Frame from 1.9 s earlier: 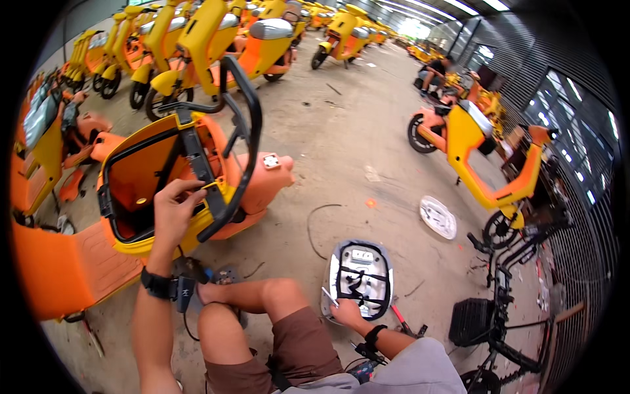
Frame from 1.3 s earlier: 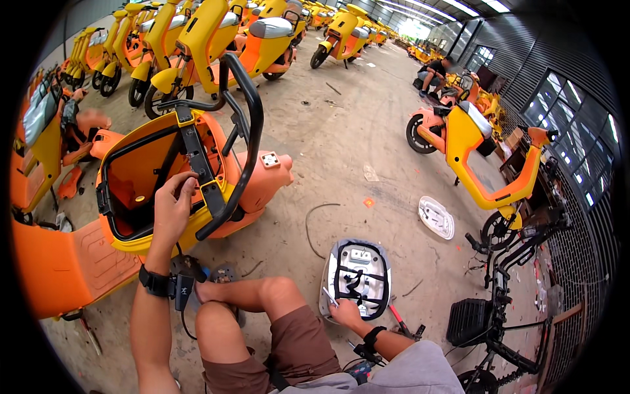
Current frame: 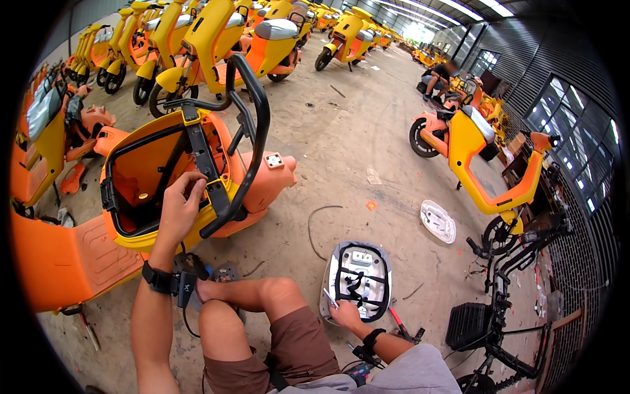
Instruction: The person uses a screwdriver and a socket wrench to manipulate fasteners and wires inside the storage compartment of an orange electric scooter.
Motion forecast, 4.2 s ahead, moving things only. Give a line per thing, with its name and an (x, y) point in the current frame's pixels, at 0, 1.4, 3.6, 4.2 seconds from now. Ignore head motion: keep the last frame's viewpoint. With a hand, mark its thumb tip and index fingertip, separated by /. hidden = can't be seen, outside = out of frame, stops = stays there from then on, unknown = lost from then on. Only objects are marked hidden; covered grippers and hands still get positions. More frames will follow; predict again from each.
left hand: (204, 181)/(205, 182) (213, 191)/(207, 182) unknown

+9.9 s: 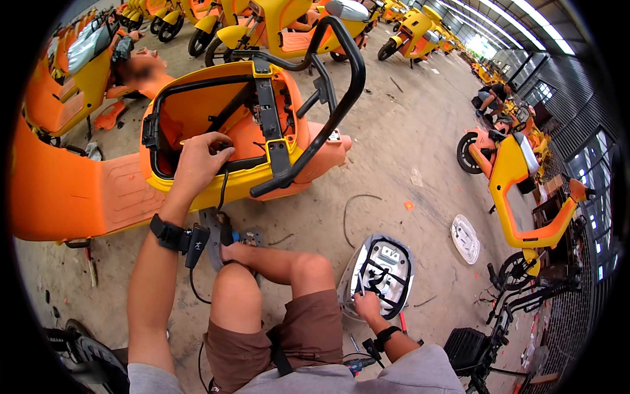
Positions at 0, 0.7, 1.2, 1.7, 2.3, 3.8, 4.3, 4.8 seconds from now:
left hand: (231, 151)/(229, 144) (231, 151)/(230, 145) (231, 148)/(231, 142) (231, 152)/(232, 149) (228, 141)/(229, 135) (254, 158)/(271, 145) (256, 152)/(270, 142) (266, 150)/(272, 139)

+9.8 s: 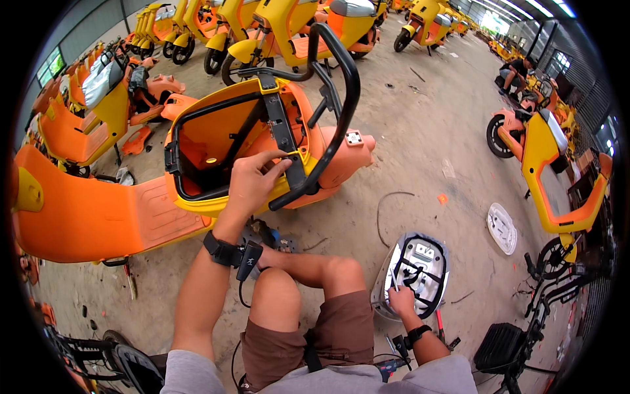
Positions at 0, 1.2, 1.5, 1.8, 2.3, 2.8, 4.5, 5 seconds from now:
silver T-handle socket wrench: (395, 282) (395, 285) (393, 285) (401, 289) (398, 284) (409, 294) (406, 324) (390, 340)
left hand: (284, 163)/(281, 157) (274, 151)/(270, 146) (268, 212)/(273, 202) outside/(371, 393) outside outside (271, 105)/(272, 96) (265, 103)/(267, 95)
right hand: (392, 289)/(393, 294) (392, 291)/(393, 296) (390, 292)/(392, 297) (395, 291)/(395, 297) (392, 291)/(392, 297) (402, 298)/(400, 300) (398, 326)/(401, 325) (397, 328)/(397, 334)

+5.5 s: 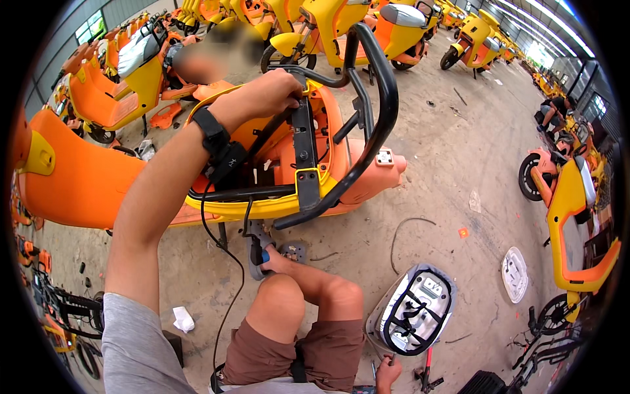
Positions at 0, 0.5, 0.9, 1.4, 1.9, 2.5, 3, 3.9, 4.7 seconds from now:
silver T-handle socket wrench: (375, 369) (397, 359) (382, 350) (387, 331) (385, 328) (382, 327) (380, 325) (389, 327) (462, 254)
left hand: (295, 106)/(297, 99) (299, 107)/(303, 100) (299, 108)/(299, 101) (310, 108)/(300, 100) (307, 106)/(300, 99) (300, 106)/(301, 98) (304, 106)/(294, 102) (302, 107)/(300, 98) (264, 166)/(265, 159)
right hand: (388, 359)/(386, 357) (389, 356)/(390, 356) (379, 351)/(383, 350) (383, 333)/(387, 331) (381, 331)/(387, 331) (380, 331)/(385, 330) (378, 329)/(385, 328) (385, 330)/(390, 331) (526, 293)/(528, 294)

